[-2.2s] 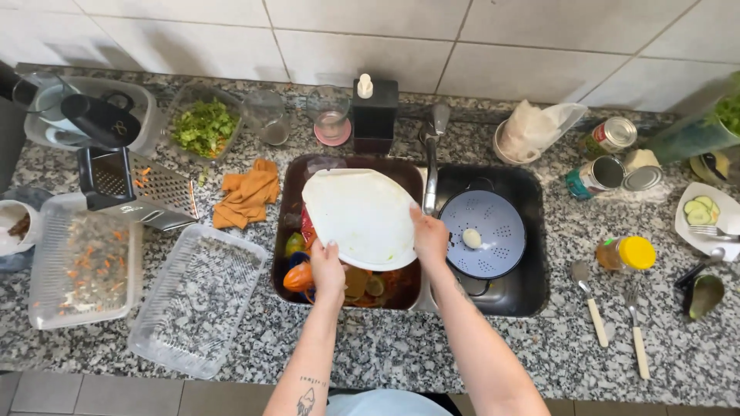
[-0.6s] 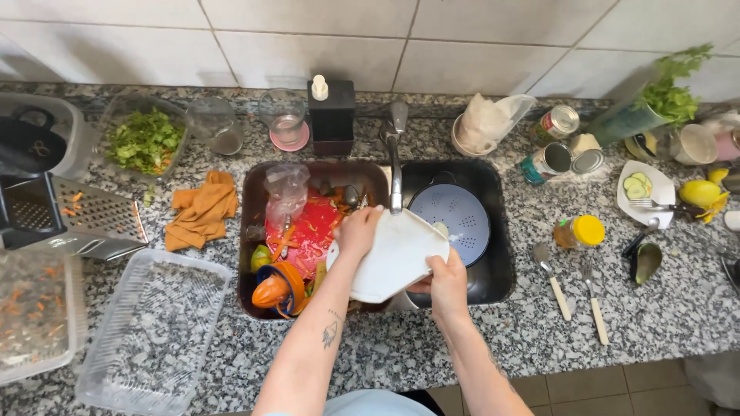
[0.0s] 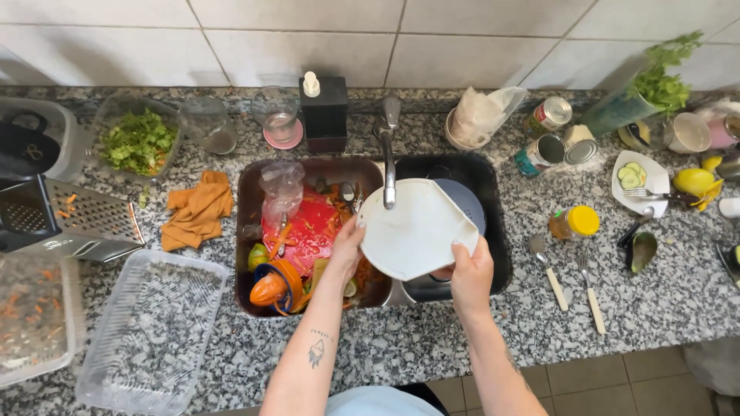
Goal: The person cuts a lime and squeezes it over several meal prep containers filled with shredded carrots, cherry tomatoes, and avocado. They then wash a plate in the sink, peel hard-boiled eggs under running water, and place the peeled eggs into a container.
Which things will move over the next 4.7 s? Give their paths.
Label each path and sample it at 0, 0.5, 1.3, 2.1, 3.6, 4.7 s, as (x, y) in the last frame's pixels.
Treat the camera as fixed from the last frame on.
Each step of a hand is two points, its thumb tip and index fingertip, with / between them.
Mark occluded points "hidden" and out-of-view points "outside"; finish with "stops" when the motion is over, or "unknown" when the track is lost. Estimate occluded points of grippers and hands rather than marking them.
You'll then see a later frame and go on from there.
white cutting board: (416, 229) (406, 257) (405, 209) (355, 231) (376, 236) (328, 241)
left hand: (365, 227)/(361, 217) (372, 212)/(363, 236) (376, 233)/(376, 229) (344, 196)/(336, 171) (387, 203)/(375, 180) (312, 260)/(318, 245)
right hand: (457, 246)/(461, 234) (452, 278)/(453, 260) (445, 247)/(453, 236) (397, 243)/(396, 236) (423, 227)/(413, 229) (429, 185)/(426, 179)

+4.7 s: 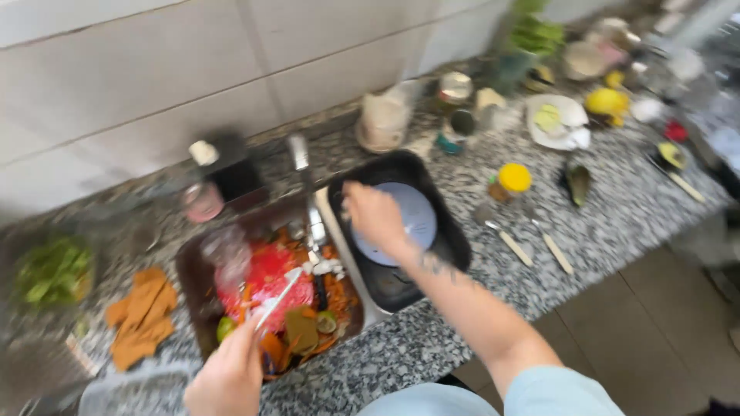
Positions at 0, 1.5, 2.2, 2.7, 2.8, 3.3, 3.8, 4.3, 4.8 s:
white cutting board: (274, 303) (626, 217) stops
empty avocado skin: (577, 183) (588, 180) outside hidden hidden hidden hidden hidden hidden
peeled egg: (394, 233) (394, 233) (394, 233) (394, 233) (394, 233) (394, 233) (394, 233) (394, 233) (356, 273)
left hand: (257, 334)/(257, 317) (610, 190)/(594, 167) outside outside outside outside (587, 341)/(564, 333) outside/(429, 412) outside
right hand: (353, 208)/(349, 204) (696, 239)/(692, 237) outside outside outside outside (693, 251)/(689, 249) (521, 271)/(507, 263) (402, 238)/(394, 224)

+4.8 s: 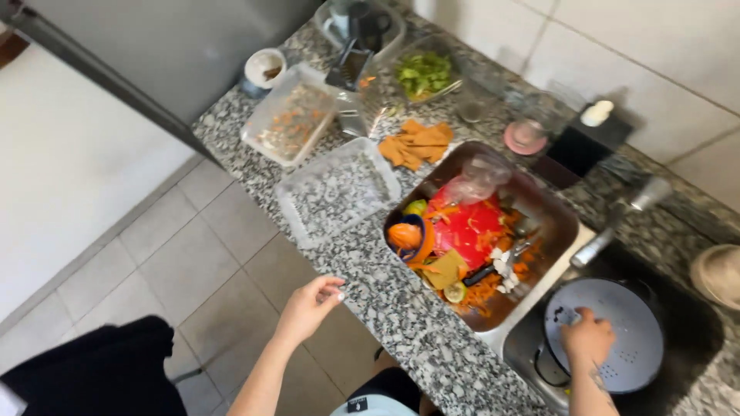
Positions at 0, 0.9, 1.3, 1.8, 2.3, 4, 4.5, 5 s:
peeled egg: (518, 295) (383, 222) hidden hidden hidden hidden hidden (360, 172)
orange cloth: (415, 143) (415, 143) (433, 142) outside outside hidden hidden outside
left hand: (341, 295)/(346, 284) (308, 209)/(314, 197) (425, 147)/(421, 134) outside outside outside outside outside
right hand: (568, 326)/(578, 312) (375, 232)/(380, 207) (348, 193)/(353, 182) outside outside unknown

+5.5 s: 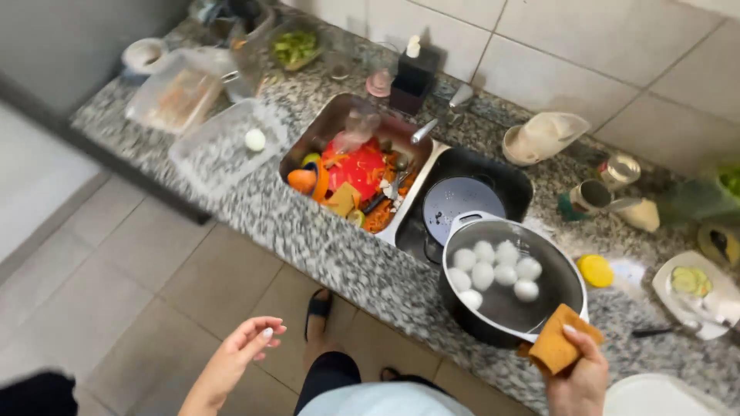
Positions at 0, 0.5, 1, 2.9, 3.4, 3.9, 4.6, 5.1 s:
orange cloth: (562, 340) (520, 288) (521, 258) (402, 201) (451, 344) outside outside hidden
dark cooking pot: (512, 281) (483, 230) (478, 214) (356, 142) (442, 246) outside outside outside
batch of white eggs: (493, 269) (486, 252) (490, 245) (458, 210) stops
left hand: (268, 333)/(280, 325) (260, 195)/(273, 202) (268, 179)/(280, 188) (175, 175)/(175, 189) (317, 196)/(323, 180) outside outside outside
right hand: (567, 334)/(570, 322) (513, 254)/(525, 262) (516, 221)/(525, 229) (387, 163)/(399, 169) (470, 313)/(473, 314) outside outside outside

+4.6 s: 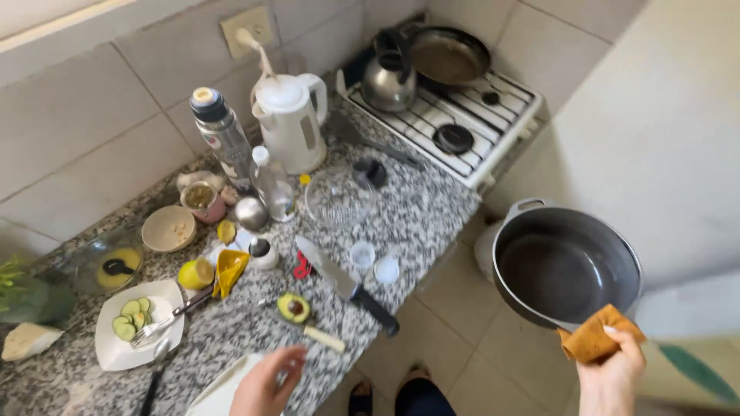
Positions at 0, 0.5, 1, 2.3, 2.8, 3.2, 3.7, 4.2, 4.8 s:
orange cloth: (598, 334) hidden hidden outside stops
dark cooking pot: (567, 268) (458, 134) hidden hidden hidden hidden hidden hidden hidden
left hand: (298, 367)/(303, 351) outside outside outside outside outside outside outside outside
right hand: (606, 330)/(614, 326) (472, 144)/(461, 142) unknown

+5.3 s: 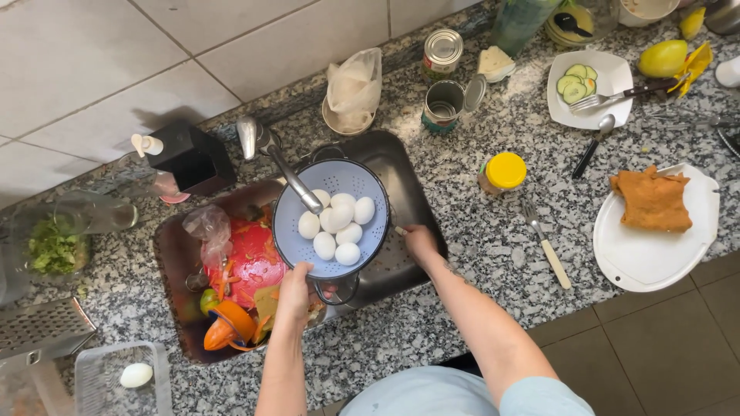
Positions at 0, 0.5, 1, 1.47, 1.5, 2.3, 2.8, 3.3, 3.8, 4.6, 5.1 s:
batch of white eggs: (336, 225) (356, 218) (363, 219) (338, 230) stops
blue colander: (332, 217) (355, 212) (370, 216) (360, 217) stops
cream-handled spoon: (400, 230) (463, 240) (480, 231) (435, 235) stops
white egg in shell: (364, 210) (385, 202) (393, 204) (390, 205) (388, 205) (346, 208) (416, 170) (396, 186) (343, 208) (351, 210) (356, 209)
left hand: (313, 261)/(315, 266) (340, 255)/(341, 260) (361, 255)/(358, 266) (251, 137)/(239, 109) (251, 137)/(240, 109) (322, 214)/(320, 205) (341, 226)/(329, 207) (335, 220)/(332, 204) (317, 212)/(317, 196) (314, 203)/(324, 192) (318, 209)/(314, 197)
right hand: (404, 234)/(401, 232) (483, 256)/(480, 249) (512, 247)/(513, 230) (389, 222)/(370, 202) (387, 220)/(369, 202) (331, 224)/(328, 197) (401, 182)/(391, 161) (380, 188)/(382, 171) (324, 212)/(325, 203) (341, 207)/(338, 204) (346, 197)/(336, 213)

